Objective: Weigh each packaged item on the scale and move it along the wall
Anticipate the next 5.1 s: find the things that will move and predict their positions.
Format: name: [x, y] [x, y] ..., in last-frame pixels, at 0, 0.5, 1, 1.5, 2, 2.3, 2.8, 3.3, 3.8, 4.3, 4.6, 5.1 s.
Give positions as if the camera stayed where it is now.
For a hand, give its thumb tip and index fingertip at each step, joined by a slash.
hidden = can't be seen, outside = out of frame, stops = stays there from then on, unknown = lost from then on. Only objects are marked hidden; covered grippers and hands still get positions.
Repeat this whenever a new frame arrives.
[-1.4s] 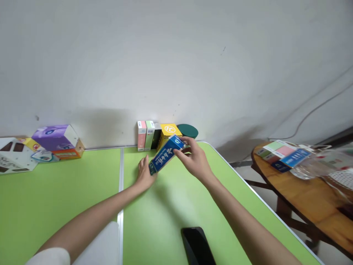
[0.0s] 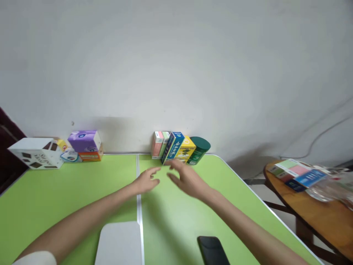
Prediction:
purple tissue pack: [85, 141] [85, 141] [86, 141] [110, 207] [111, 239] [109, 240] [222, 236] [230, 163] [214, 154] stops
left hand: [160, 182]/[163, 168] [85, 236]/[108, 216] [81, 153]/[77, 140] [79, 260]/[85, 222] unknown
right hand: [170, 173]/[164, 166] [94, 248]/[78, 237] [92, 150]/[97, 137] [122, 244]/[129, 207] outside/[163, 239] outside/[146, 222] [231, 253]/[225, 214] [238, 169]/[239, 161] [217, 159]/[217, 152] [206, 162]/[213, 158] [197, 179]/[193, 173] [141, 240]/[133, 229]

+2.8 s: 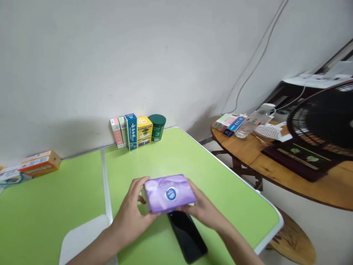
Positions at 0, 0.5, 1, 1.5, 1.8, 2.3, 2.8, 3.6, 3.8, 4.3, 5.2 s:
purple tissue pack: [169, 194] [181, 131] [172, 128] stops
orange soap pack: [40, 163] [40, 163] [40, 163] [40, 163] [40, 163] [40, 163] [40, 163] [64, 176] [71, 194] [93, 239] [105, 229]
left hand: [156, 209]/[147, 179] [161, 173]/[165, 159] [158, 174]/[160, 163] [158, 175]/[160, 164] [157, 176]/[159, 166] [98, 231]/[107, 230] [35, 199]/[35, 181] [43, 195]/[45, 175] [37, 239]/[44, 196] outside/[49, 263] [92, 252]/[85, 222]
right hand: [175, 204]/[174, 175] [186, 135]/[187, 128] [174, 131]/[174, 125] [166, 136]/[171, 131] [158, 154]/[155, 149] [103, 231]/[96, 224] [48, 185]/[47, 178] [61, 185]/[59, 169] [67, 213]/[64, 187] outside/[101, 222] [119, 248]/[114, 202]

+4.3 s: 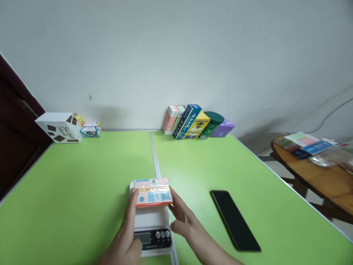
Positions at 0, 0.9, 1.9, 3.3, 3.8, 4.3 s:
orange soap pack: [152, 194] [164, 190] [234, 142] [226, 134] stops
left hand: [131, 239]/[134, 191] [166, 199]/[155, 176] [227, 156]/[227, 142] [164, 179]/[169, 171] [167, 191]/[170, 170] [125, 211]/[140, 189]
right hand: [175, 224]/[166, 182] [190, 205]/[183, 170] [240, 144]/[238, 136] [220, 139]/[224, 130] [189, 188]/[175, 178] [127, 219]/[123, 219]

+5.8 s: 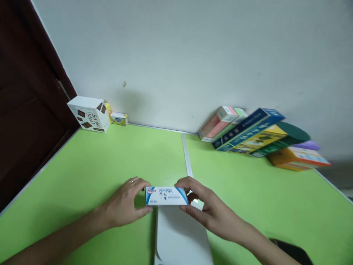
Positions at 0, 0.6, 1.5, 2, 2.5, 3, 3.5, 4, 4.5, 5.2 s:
white and blue soap box: [167, 196] [183, 227] [285, 242] [307, 167] [282, 110] [284, 109] [279, 106] stops
white and yellow soap box: [119, 119] [119, 119] [119, 119] [119, 119] [119, 119] [119, 119] [119, 119] [119, 119] [119, 119] [126, 123]
left hand: [148, 207]/[150, 191] [157, 238]/[162, 205] [262, 240]/[268, 230] [225, 200]/[227, 189] [240, 191]/[248, 178] [225, 191]/[230, 179] [204, 201]/[213, 187] [189, 246]/[177, 244] [129, 152]/[130, 140] [125, 153]/[129, 143]
right hand: [183, 203]/[177, 194] [234, 256]/[224, 222] [321, 264]/[303, 239] [327, 179]/[321, 166] [303, 115]/[295, 104] [299, 122]/[292, 111] [319, 139]/[298, 129] unknown

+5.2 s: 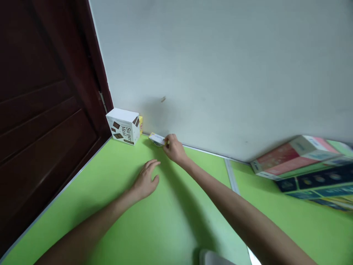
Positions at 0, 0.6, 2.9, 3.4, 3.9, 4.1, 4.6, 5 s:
white and yellow soap box: [158, 139] outside outside outside stops
white Super Mini box: [124, 126] [124, 126] [124, 126] [124, 126] [124, 126] [124, 126] [126, 128] [139, 146]
left hand: [157, 176]/[160, 164] outside unknown
right hand: [167, 146]/[165, 142] outside outside outside unknown

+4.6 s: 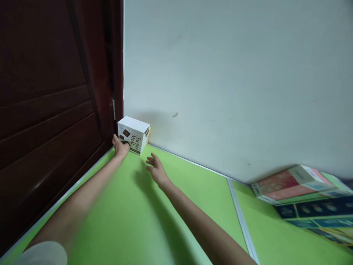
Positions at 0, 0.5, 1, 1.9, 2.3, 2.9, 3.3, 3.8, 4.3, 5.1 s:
white Super Mini box: [133, 135] [147, 156] [162, 205] outside outside outside outside outside outside outside
left hand: [127, 145]/[114, 133] [130, 177]/[126, 160] [155, 229]/[147, 196] unknown
right hand: [146, 166]/[150, 151] [154, 180]/[160, 162] [193, 242]/[181, 191] unknown

